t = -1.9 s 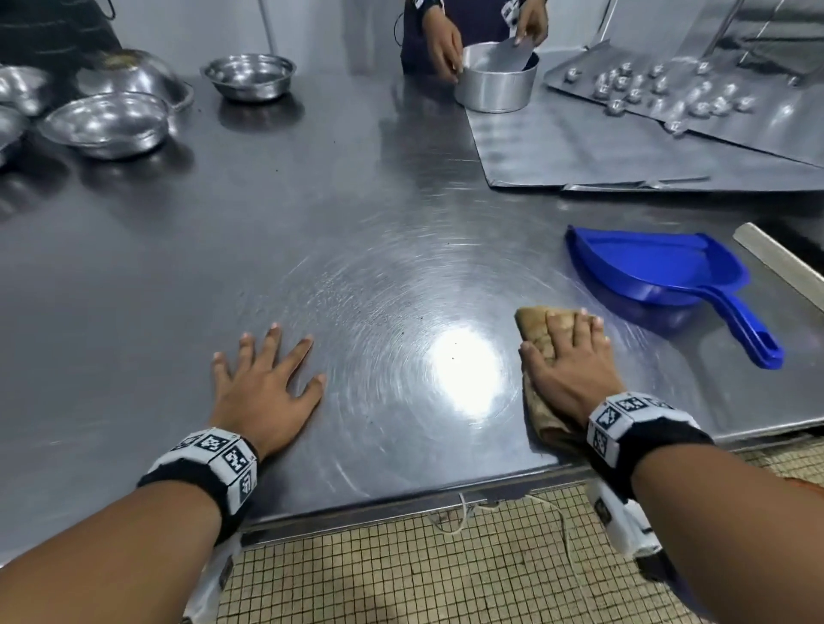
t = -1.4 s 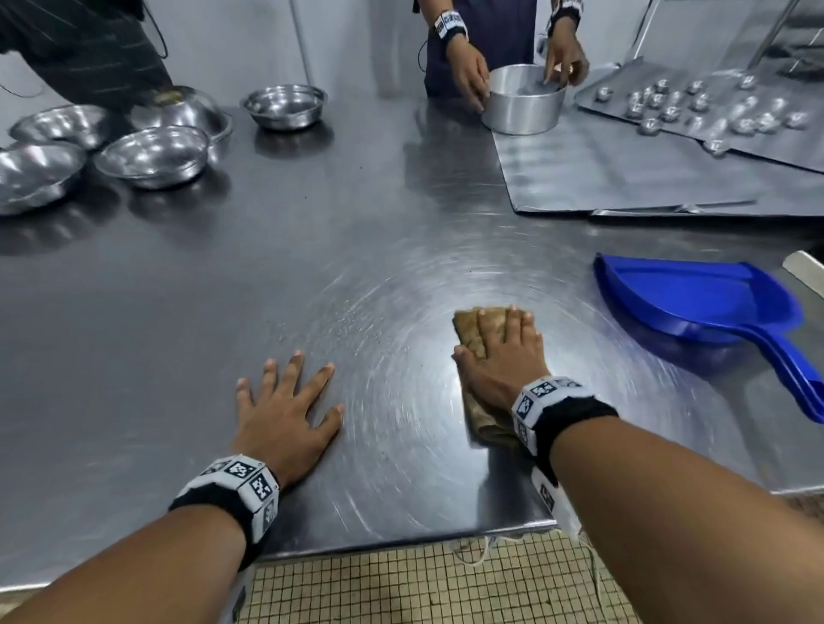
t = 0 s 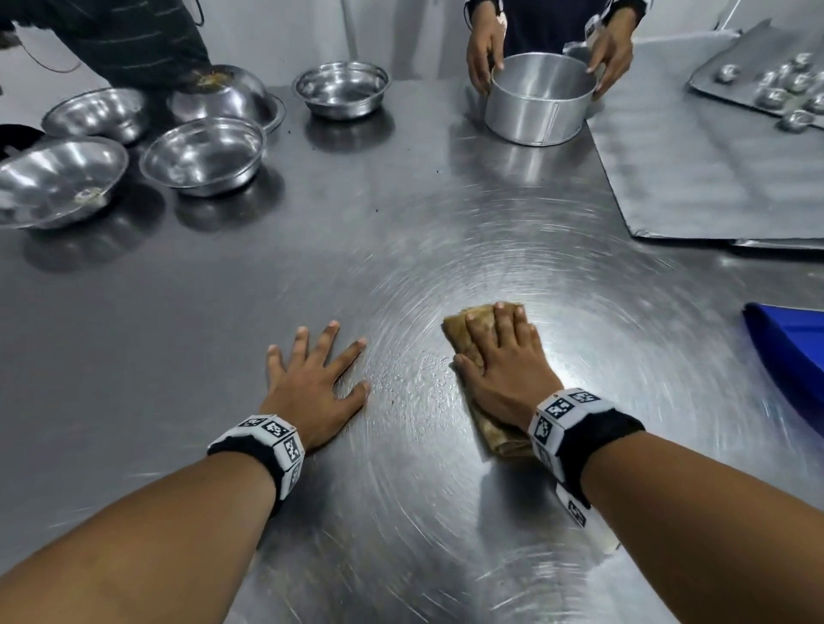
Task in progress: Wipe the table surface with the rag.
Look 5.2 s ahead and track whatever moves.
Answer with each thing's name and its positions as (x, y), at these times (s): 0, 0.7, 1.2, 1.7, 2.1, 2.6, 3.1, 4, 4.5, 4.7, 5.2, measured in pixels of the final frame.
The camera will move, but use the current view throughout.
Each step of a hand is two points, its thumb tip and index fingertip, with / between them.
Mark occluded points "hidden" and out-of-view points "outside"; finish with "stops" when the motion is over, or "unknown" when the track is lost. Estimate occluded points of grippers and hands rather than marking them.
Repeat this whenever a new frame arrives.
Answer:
brown rag: (492, 371) (535, 376) (377, 353) (429, 441) (415, 364) (306, 469) (427, 439) (257, 552) (338, 439) (267, 436) outside
left hand: (366, 383)/(359, 337) (255, 373)/(259, 330) (258, 370)/(262, 327) (245, 382)/(255, 338) (240, 386)/(250, 342) (235, 388)/(245, 346) (136, 451)/(157, 395) (150, 440)/(158, 396) (130, 466)/(143, 418) stops
right hand: (455, 358)/(471, 312) (514, 349)/(542, 317) (341, 343)/(364, 301) (400, 420)/(412, 367) (386, 341)/(412, 303) (276, 469)/(284, 409) (395, 414)/(423, 367) (230, 545)/(242, 473) (306, 413)/(337, 367) (228, 426)/(260, 375) outside/(161, 562)

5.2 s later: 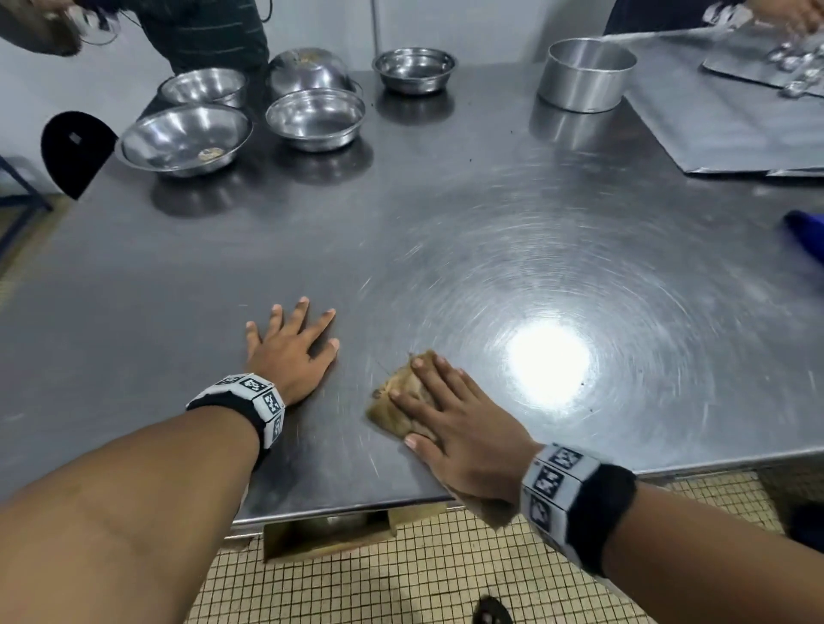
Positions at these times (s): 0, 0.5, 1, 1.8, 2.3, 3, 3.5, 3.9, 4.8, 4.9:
brown rag: (435, 431) (582, 375) (481, 382) (678, 388) (560, 412) (774, 391) (674, 386) (779, 404) (668, 374) (678, 394)
left hand: (333, 339)/(331, 308) (349, 344)/(352, 318) (356, 344)/(357, 319) (469, 383)/(451, 346) (469, 383)/(452, 346) (547, 387)/(517, 348) (550, 386)/(515, 347) (633, 381)/(598, 339) (642, 382)/(608, 340) (641, 384)/(609, 342)
right hand: (414, 432)/(400, 383) (560, 350)/(567, 314) (457, 379)/(454, 335) (650, 365)/(655, 327) (538, 410)/(535, 358) (752, 361)/(760, 324) (653, 373)/(645, 327) (770, 389)/(754, 340) (648, 361)/(641, 317) (657, 382)/(646, 332)

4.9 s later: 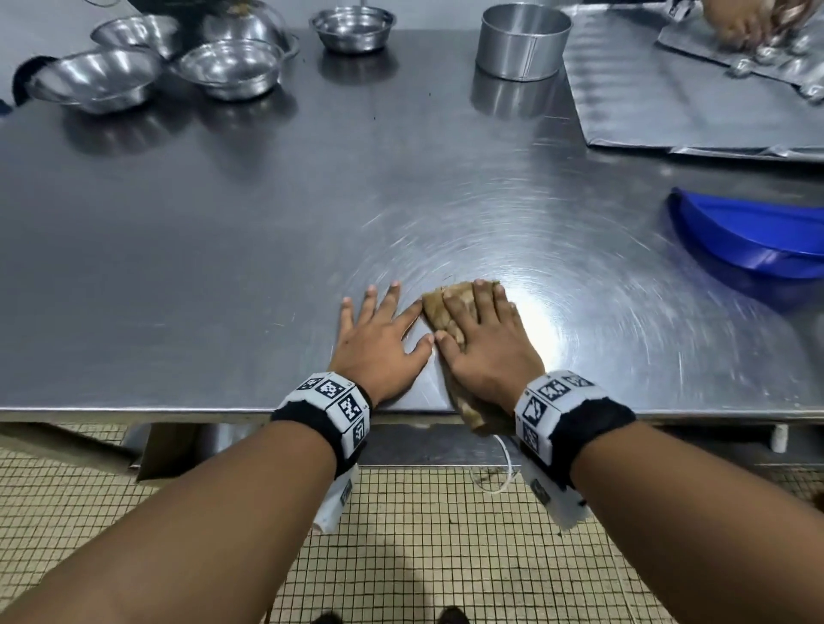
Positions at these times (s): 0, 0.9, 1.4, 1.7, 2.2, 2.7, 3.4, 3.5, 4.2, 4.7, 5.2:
brown rag: (467, 347) (392, 330) (428, 382) (453, 343) (304, 347) (358, 399) (288, 347) (263, 355) (333, 418) (253, 389) (209, 402)
left hand: (431, 334)/(421, 294) (269, 332)/(272, 294) (250, 337)/(260, 298) (208, 323)/(217, 285) (212, 322)/(217, 283) (170, 341)/(178, 301) (153, 338)/(152, 303) (153, 338)/(151, 302) (148, 340)/(152, 304) (150, 336)/(156, 302) (137, 336)/(153, 302)
right hand: (441, 331)/(453, 286) (361, 309)/(381, 274) (402, 378)/(421, 331) (423, 304)/(458, 275) (267, 320)/(288, 281) (333, 384)/(338, 330) (246, 312)/(273, 275) (217, 326)/(243, 287) (310, 397)/(339, 344) (207, 339)/(240, 307) (197, 444)/(188, 371)

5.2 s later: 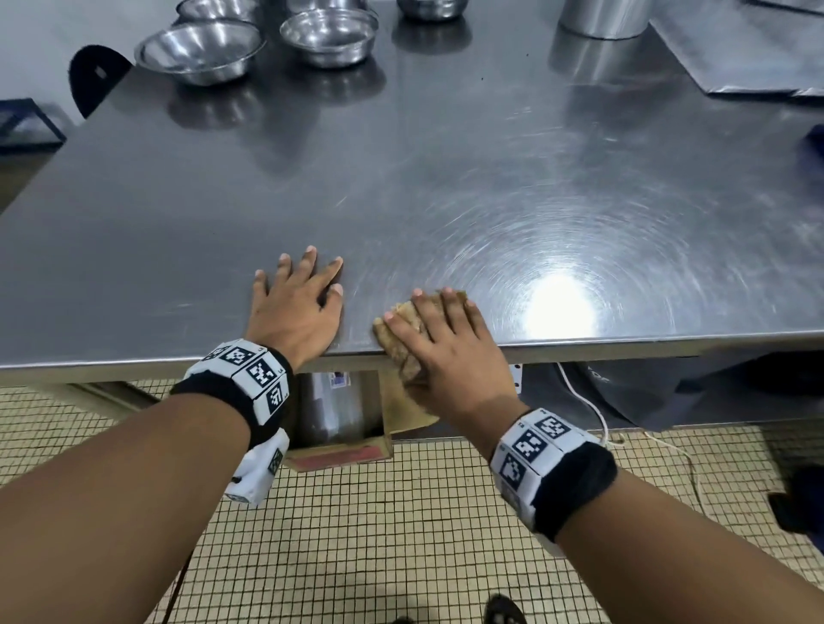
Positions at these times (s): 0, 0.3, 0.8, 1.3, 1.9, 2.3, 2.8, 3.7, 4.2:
brown rag: (418, 345) (494, 337) (517, 314) (488, 293) (441, 334) (498, 343) (537, 306) (488, 347) (585, 335)
left hand: (335, 284)/(336, 254) (335, 285)/(336, 254) (340, 282)/(338, 254) (345, 282)/(342, 253) (357, 283)/(352, 253) (401, 281)/(396, 252) (393, 282)/(384, 252) (379, 283)/(370, 253) (378, 283)/(369, 254)
right hand: (410, 387)/(395, 315) (467, 364)/(469, 284) (518, 283)/(500, 248) (465, 319)/(471, 267) (427, 346)/(434, 297) (492, 363)/(499, 305) (538, 290)/(547, 257) (504, 383)/(488, 310) (577, 369)/(558, 300)

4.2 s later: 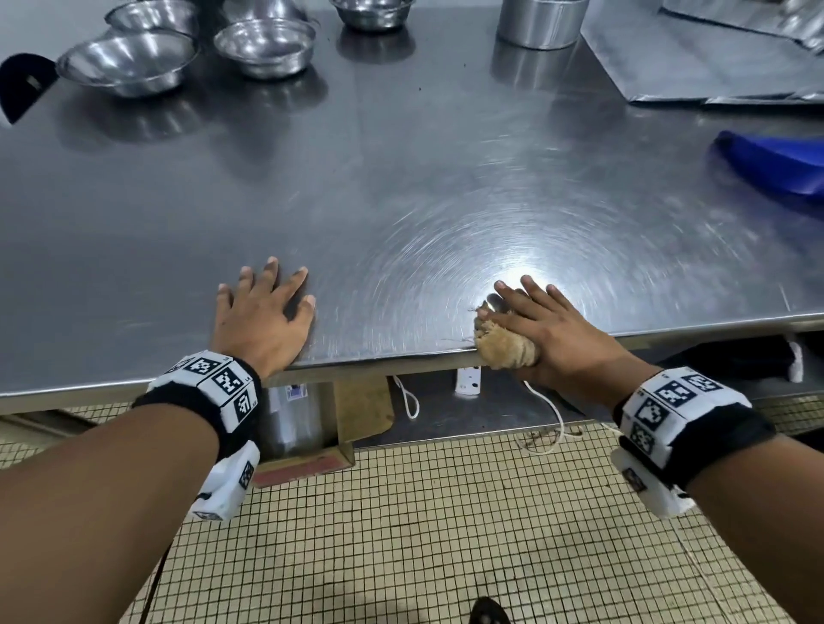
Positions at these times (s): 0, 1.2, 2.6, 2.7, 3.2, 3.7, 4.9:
brown rag: (506, 338) (535, 333) (591, 298) (614, 294) (611, 254) (575, 285) (680, 231)
left hand: (307, 296)/(300, 267) (385, 293)/(374, 262) (519, 258)/(501, 227) (520, 263)/(501, 233) (519, 266)/(498, 235) (519, 265)/(501, 234) (591, 251)/(569, 223)
right hand: (501, 372)/(481, 306) (509, 351)/(511, 308) (576, 308)/(563, 275) (606, 296)/(592, 264) (588, 243)/(589, 221) (552, 288)/(545, 254) (662, 235)/(645, 207)

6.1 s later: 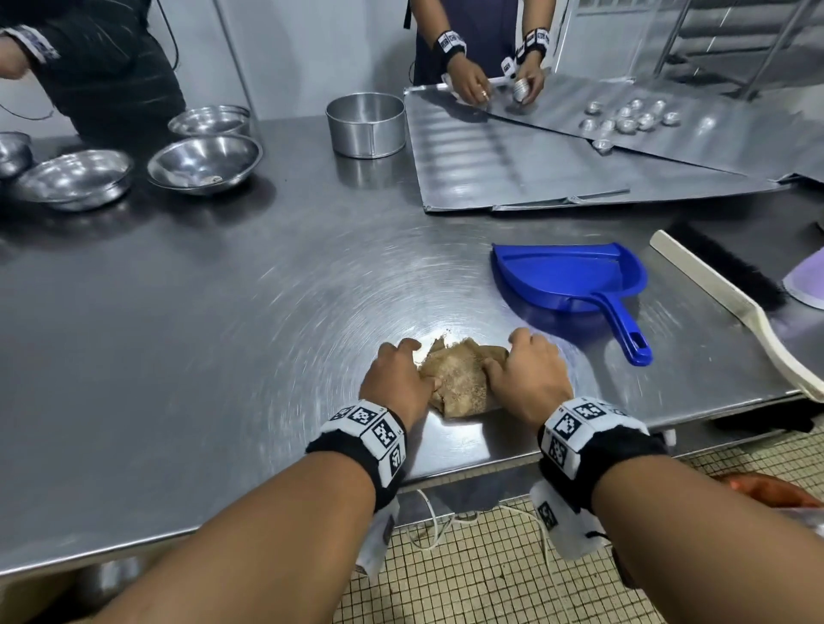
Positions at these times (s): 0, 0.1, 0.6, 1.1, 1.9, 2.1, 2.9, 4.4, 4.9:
brown rag: (461, 377) (457, 378) (452, 376) (468, 322) (449, 378) (475, 364) (384, 361) (514, 378) (411, 377)
left hand: (432, 371)/(414, 338) (426, 357)/(403, 325) (394, 377)/(378, 342) (392, 376)/(376, 340) (371, 380)/(356, 339) (371, 380)/(356, 339) (345, 377)/(326, 344) (293, 403)/(272, 364) (279, 407)/(258, 369)
right hand: (482, 357)/(507, 335) (464, 358)/(484, 319) (443, 373)/(454, 336) (453, 306)/(465, 288) (432, 388)/(436, 348) (458, 367)/(468, 334) (360, 366)/(360, 335) (495, 371)/(506, 338) (387, 374)/(401, 338)

